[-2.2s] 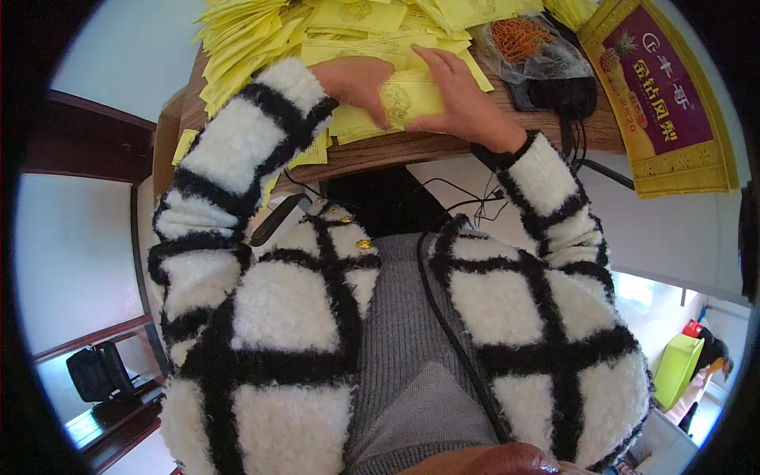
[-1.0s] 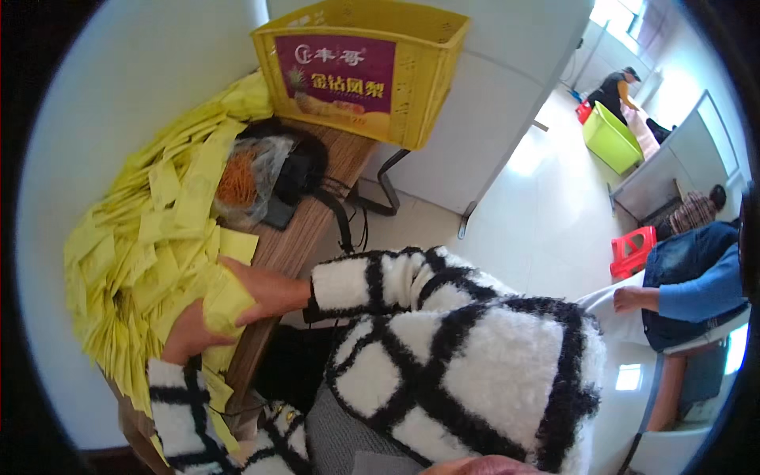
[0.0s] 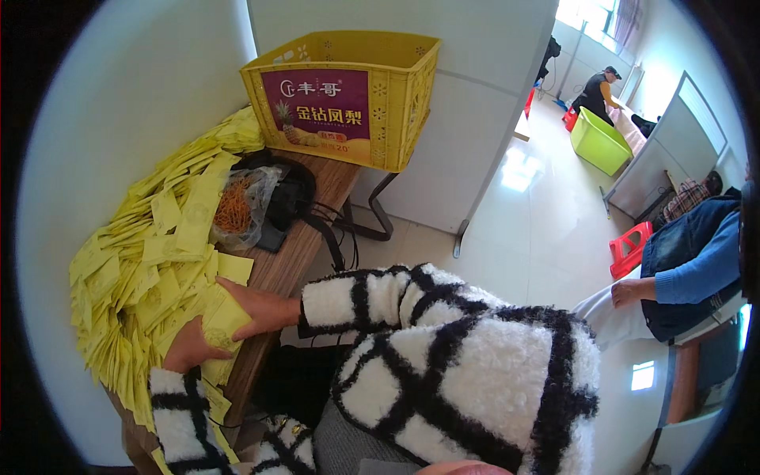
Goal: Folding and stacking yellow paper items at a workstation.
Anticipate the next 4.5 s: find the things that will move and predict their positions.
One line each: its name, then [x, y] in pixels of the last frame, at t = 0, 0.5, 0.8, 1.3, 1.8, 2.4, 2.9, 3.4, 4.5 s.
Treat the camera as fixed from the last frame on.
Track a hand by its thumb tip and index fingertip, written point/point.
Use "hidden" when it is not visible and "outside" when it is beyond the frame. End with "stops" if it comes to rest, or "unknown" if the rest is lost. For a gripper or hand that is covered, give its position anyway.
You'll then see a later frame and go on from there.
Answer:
left hand: [230, 362]/[222, 316] [229, 361]/[218, 317] [230, 360]/[219, 316] [229, 362]/[219, 320] [228, 362]/[219, 319] [225, 361]/[217, 320] [231, 355]/[218, 317] [232, 338]/[203, 307] [241, 339]/[207, 316]
right hand: [238, 342]/[217, 275] [238, 342]/[217, 277] [238, 342]/[217, 274] [237, 342]/[216, 276] [236, 344]/[215, 276] [234, 346]/[211, 279] [240, 312]/[221, 259] [236, 267]/[233, 245] [232, 278]/[215, 277]

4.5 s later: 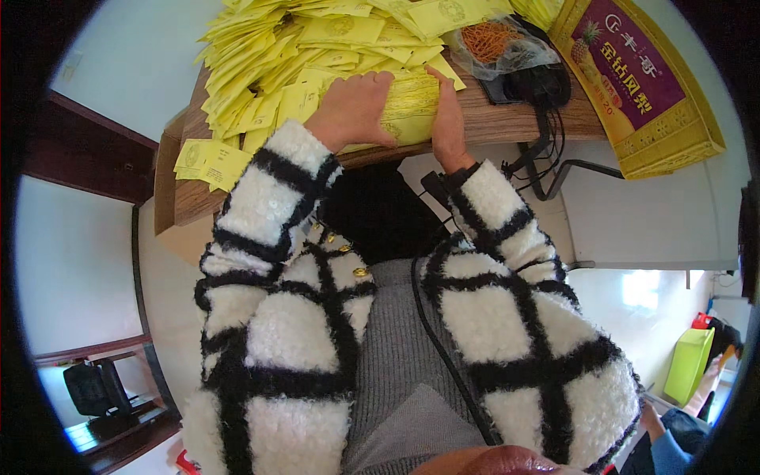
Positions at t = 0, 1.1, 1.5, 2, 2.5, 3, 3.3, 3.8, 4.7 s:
stack of yellow paper envelopes: [394, 107] [391, 108] [393, 107] [394, 104] [392, 103] [395, 103] [397, 86] [357, 131] [356, 150]
left hand: [387, 133]/[380, 86] [386, 132]/[377, 86] [387, 130]/[378, 87] [386, 122]/[373, 92] [380, 127]/[371, 88] [384, 121]/[373, 89] [385, 118]/[368, 82] [314, 130]/[347, 116] [301, 144]/[356, 123]
right hand: [443, 83]/[424, 67] [424, 76]/[413, 80] [430, 78]/[418, 79] [452, 79]/[423, 67] [441, 81]/[411, 66] [463, 79]/[428, 65] [459, 81]/[435, 67] [438, 85]/[414, 79] [370, 134]/[367, 119]

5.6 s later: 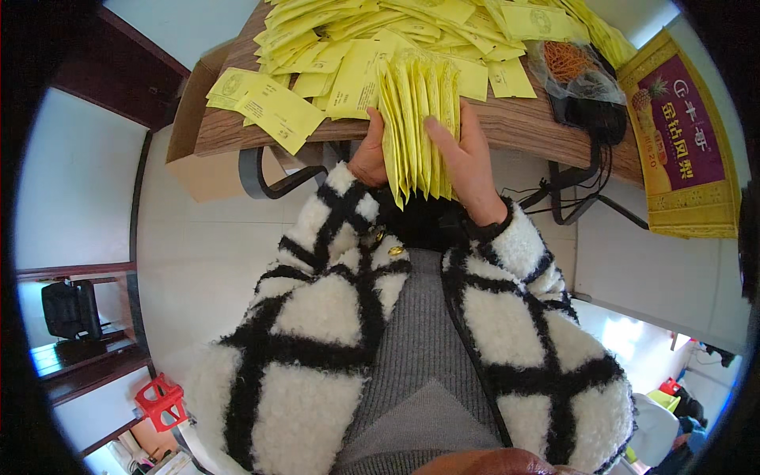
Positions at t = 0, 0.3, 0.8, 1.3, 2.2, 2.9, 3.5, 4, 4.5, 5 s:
stack of yellow paper envelopes: [419, 128] [420, 130] [418, 130] [414, 131] [421, 133] [426, 128] [398, 136] [399, 136] [401, 134] [407, 116]
single yellow paper envelope: hidden hidden hidden hidden hidden hidden [420, 64] [417, 59] [416, 54] [455, 78]
left hand: [360, 107]/[418, 100] [363, 110]/[418, 100] [362, 110]/[417, 102] [354, 112]/[417, 103] [362, 113]/[417, 104] [374, 108]/[426, 101] [337, 121]/[407, 113] [341, 125]/[403, 111] [346, 124]/[401, 109] [356, 111]/[406, 101]
right hand: [433, 120]/[438, 102] [426, 128]/[440, 101] [427, 128]/[439, 103] [441, 119]/[438, 102] [429, 127]/[437, 103] [416, 135]/[445, 93] [460, 94]/[472, 75] [418, 73]/[436, 51] [407, 67]/[429, 49] [472, 78]/[480, 69]

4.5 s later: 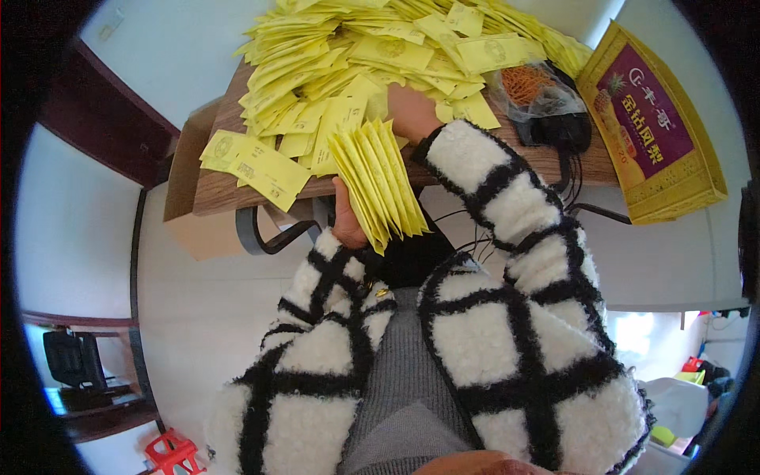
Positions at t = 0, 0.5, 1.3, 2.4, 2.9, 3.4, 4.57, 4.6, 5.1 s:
stack of yellow paper envelopes: [378, 183] [381, 166] [394, 160] [419, 119] [408, 122] [400, 137] stops
single yellow paper envelope: [382, 104] [417, 124] hidden hidden hidden hidden hidden hidden hidden
left hand: [327, 180]/[375, 159] [335, 166]/[378, 151] [357, 154]/[388, 141] [435, 162]/[417, 109] [421, 156]/[418, 130] [385, 144]/[393, 132] [380, 147]/[391, 137] [379, 147]/[390, 137] [372, 151]/[387, 137]
right hand: [377, 118]/[395, 97] [433, 121]/[440, 110] [438, 162]/[436, 147] [411, 165]/[433, 99] [407, 170]/[430, 102] [502, 103]/[507, 98] [523, 80]/[526, 80] [522, 79]/[526, 79] [512, 79]/[509, 86]

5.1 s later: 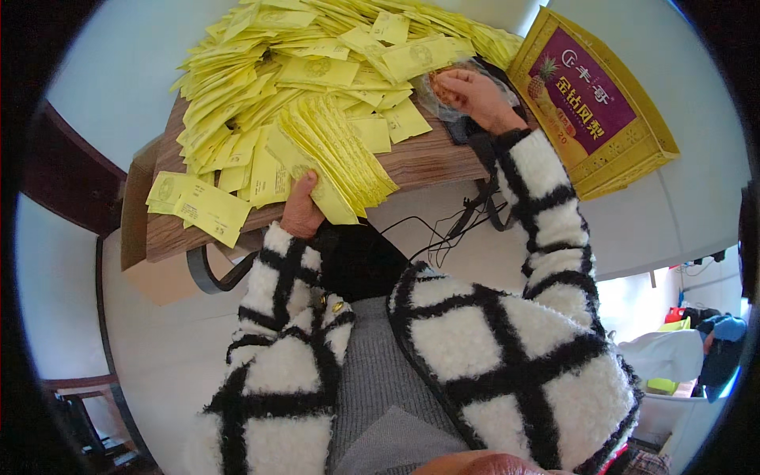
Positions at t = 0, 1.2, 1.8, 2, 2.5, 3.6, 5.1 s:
stack of yellow paper envelopes: [331, 157] [342, 185] [350, 191] [347, 192] [350, 197] [347, 207] [368, 121]
orange rubber band: [436, 85] [393, 163] [387, 176] [384, 174] hidden hidden hidden
left hand: [308, 172]/[322, 155] [313, 200]/[336, 177] [331, 207]/[348, 182] [320, 206]/[344, 182] [325, 212]/[348, 184] [324, 221]/[349, 193] [383, 159]/[342, 115]
right hand: [440, 79]/[438, 86] [398, 162]/[394, 163] [382, 180]/[380, 177] [388, 174]/[385, 173] [384, 178]/[383, 177] [397, 185]/[394, 200] [397, 160]/[384, 68]

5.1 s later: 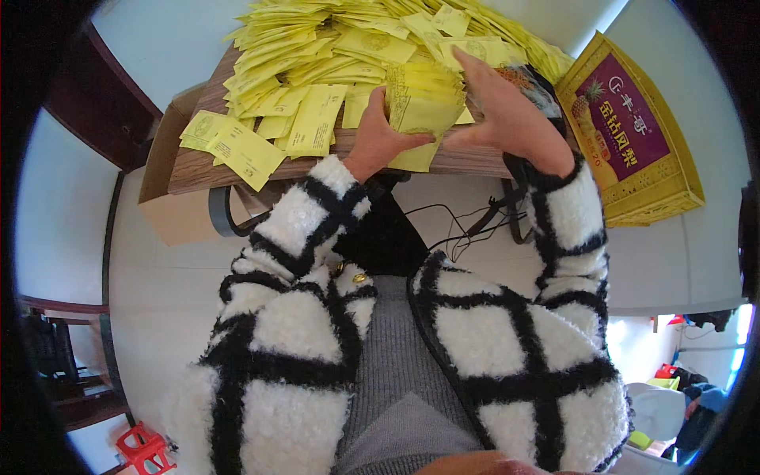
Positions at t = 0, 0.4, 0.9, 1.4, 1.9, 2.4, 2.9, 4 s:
stack of yellow paper envelopes: [424, 100] [411, 98] [413, 101] [411, 102] [414, 100] [409, 98] [407, 108] [423, 99]
orange rubber band: hidden hidden hidden hidden hidden hidden [392, 108] [413, 102]
left hand: [432, 139]/[398, 90] [433, 135]/[392, 86] [434, 137]/[395, 89] [429, 139]/[390, 91] [422, 144]/[427, 101] [401, 104]/[388, 97] [377, 101]/[379, 99] [423, 138]/[403, 89]
right hand: [449, 138]/[454, 48] [421, 122]/[395, 51] [424, 129]/[405, 73] [418, 124]/[400, 68] [413, 122]/[399, 80] [414, 120]/[403, 76] [419, 124]/[404, 75] [416, 116]/[415, 71]

